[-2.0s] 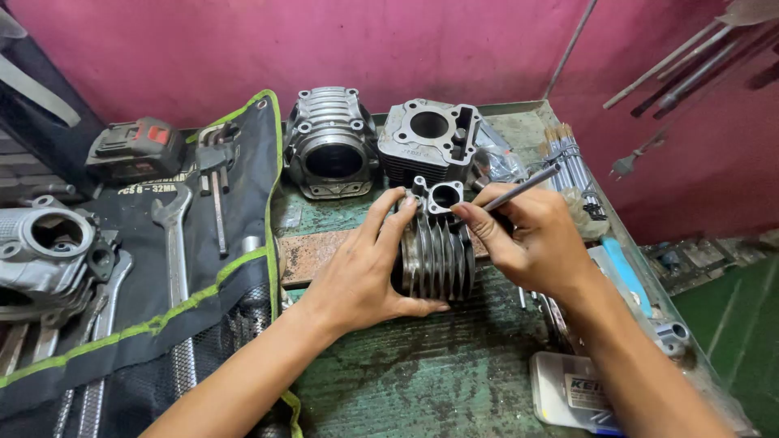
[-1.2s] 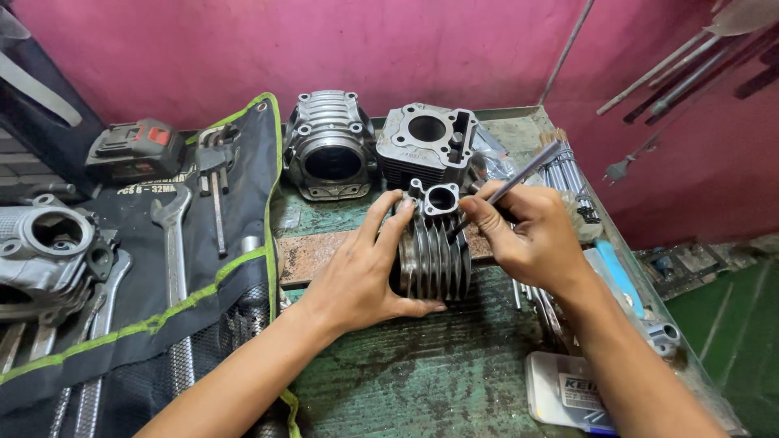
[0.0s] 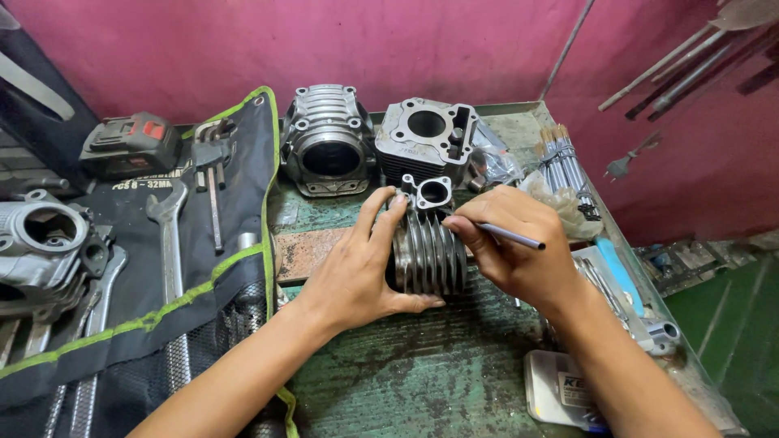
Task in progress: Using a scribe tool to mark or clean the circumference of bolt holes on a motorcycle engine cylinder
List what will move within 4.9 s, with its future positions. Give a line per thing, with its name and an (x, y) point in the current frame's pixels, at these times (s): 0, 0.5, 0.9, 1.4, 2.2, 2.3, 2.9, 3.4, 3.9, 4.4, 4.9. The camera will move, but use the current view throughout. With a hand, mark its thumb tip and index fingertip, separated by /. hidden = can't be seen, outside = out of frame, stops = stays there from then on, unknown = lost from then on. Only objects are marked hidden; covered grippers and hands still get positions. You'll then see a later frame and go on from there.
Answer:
thin grey-handled brush tool: (493, 229) (532, 193) (511, 176) (490, 180) (492, 209) (489, 224) (503, 189) (514, 206) (513, 183) (513, 193) (495, 202)
right hand: (453, 217)/(450, 223) (483, 196)/(482, 215) (492, 171)/(477, 200) (462, 192)/(452, 197) (460, 202)/(449, 217) (453, 215)/(445, 222) (466, 204)/(461, 222) (469, 205)/(460, 216) (486, 186)/(467, 203) (480, 196)/(471, 210) (460, 209)/(454, 218)

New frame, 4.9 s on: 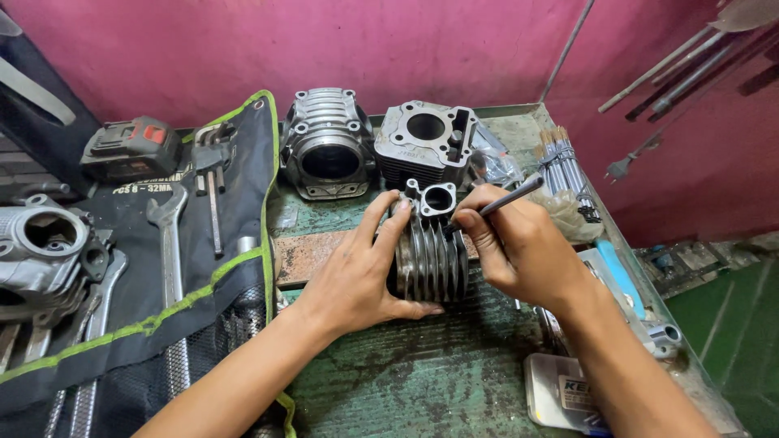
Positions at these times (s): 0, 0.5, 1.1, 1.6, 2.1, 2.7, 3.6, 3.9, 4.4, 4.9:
thin grey-handled brush tool: (494, 206) (469, 224) (484, 237) (484, 220) (485, 220) (486, 227) (485, 228) (476, 236) (487, 234) (475, 226)
right hand: (460, 212)/(453, 222) (446, 225)/(435, 231) (453, 235)/(439, 240) (454, 218)/(448, 217) (457, 216)/(447, 219) (453, 222)/(444, 229) (457, 226)/(447, 239) (453, 234)/(445, 245) (454, 225)/(440, 229) (452, 228)/(446, 239)

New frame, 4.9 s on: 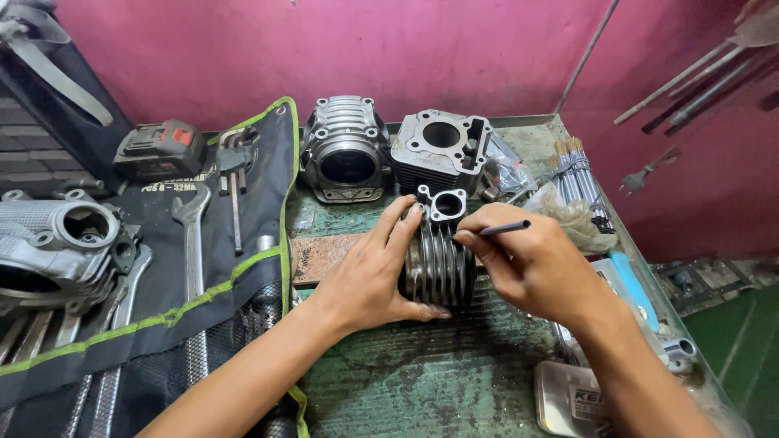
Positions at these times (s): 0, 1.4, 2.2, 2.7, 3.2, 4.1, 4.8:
thin grey-handled brush tool: (491, 231) (549, 205) (481, 240) (494, 242) (497, 218) (489, 218) (506, 208)
right hand: (468, 232)/(462, 242) (508, 210)/(495, 213) (458, 242)/(450, 235) (463, 242)/(456, 235) (462, 230)/(458, 234) (459, 230)/(456, 226) (480, 216)/(469, 235)

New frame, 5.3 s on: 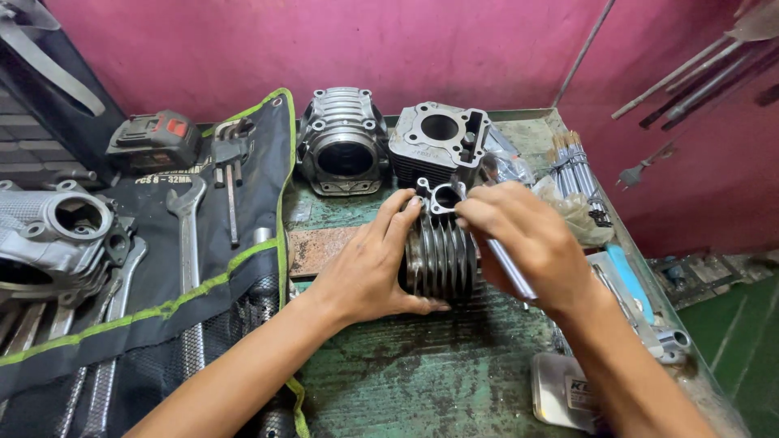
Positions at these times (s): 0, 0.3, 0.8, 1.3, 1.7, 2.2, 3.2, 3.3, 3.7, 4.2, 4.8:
thin grey-handled brush tool: (499, 251) (562, 192) (513, 181) (517, 173) (510, 177) (489, 211) (529, 190) (531, 189) (492, 176) (519, 182) (484, 230)
right hand: (468, 223)/(461, 210) (523, 189)/(518, 177) (487, 188)/(477, 203) (499, 176)/(485, 194) (499, 174)/(483, 198) (464, 222)/(455, 214) (502, 194)/(492, 208) (507, 194)/(493, 205) (467, 189)/(468, 207) (490, 190)/(487, 199) (456, 236)/(447, 233)

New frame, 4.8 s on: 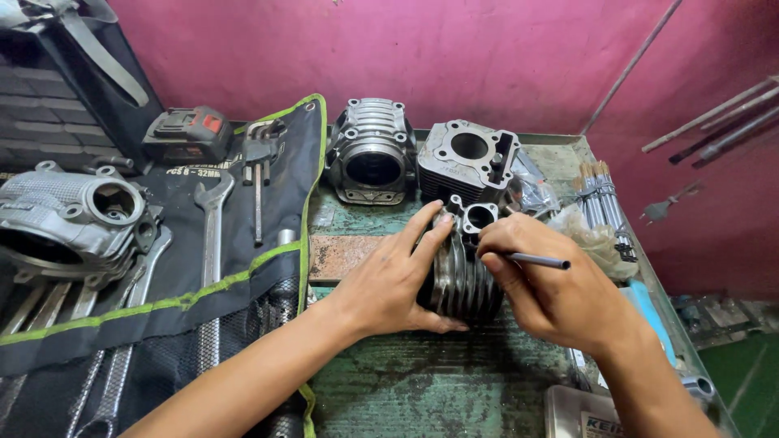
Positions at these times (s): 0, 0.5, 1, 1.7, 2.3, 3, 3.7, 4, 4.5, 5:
thin grey-handled brush tool: (519, 257) (521, 233) (499, 253) (511, 273) (528, 232) (512, 256) (518, 237) (514, 247) (532, 229) (526, 239)
right hand: (490, 259)/(480, 255) (487, 242)/(484, 234) (473, 252)/(475, 250) (482, 266)/(473, 252) (488, 242)/(484, 245) (480, 257)/(475, 255) (484, 239)/(484, 239) (484, 246)/(481, 247) (501, 244)/(494, 229) (497, 244)/(487, 239)

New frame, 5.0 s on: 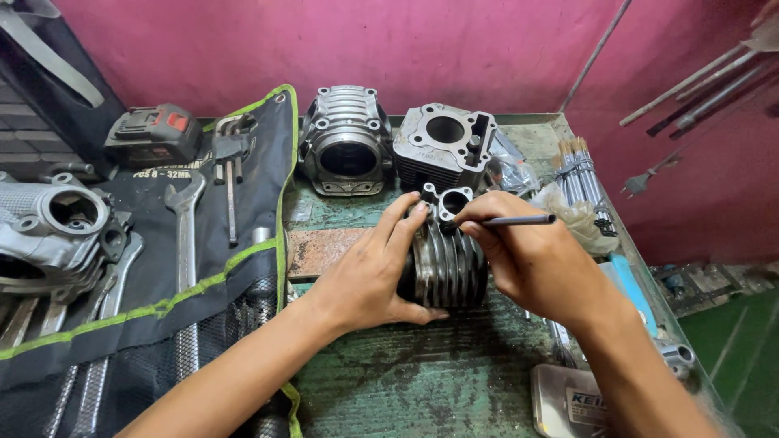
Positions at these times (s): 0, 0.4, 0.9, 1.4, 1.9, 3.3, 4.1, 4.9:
thin grey-handled brush tool: (499, 221) (544, 205) (520, 197) (523, 197) (490, 257) (542, 215) (530, 215) (533, 199)
dark finned engine cylinder: (448, 253) (448, 252) (459, 263) (461, 262) (449, 256) (460, 262) stops
left hand: (440, 320)/(423, 208) (438, 319)/(423, 210) (444, 326)/(438, 216) (445, 326)/(438, 216) (441, 321)/(429, 210) (441, 325)/(436, 219) stops
right hand: (471, 229)/(461, 224) (505, 215)/(495, 200) (496, 214)/(486, 236) (500, 207)/(490, 230) (467, 250)/(460, 227) (517, 214)/(498, 240) (507, 217)/(494, 232) (511, 208)/(493, 224)

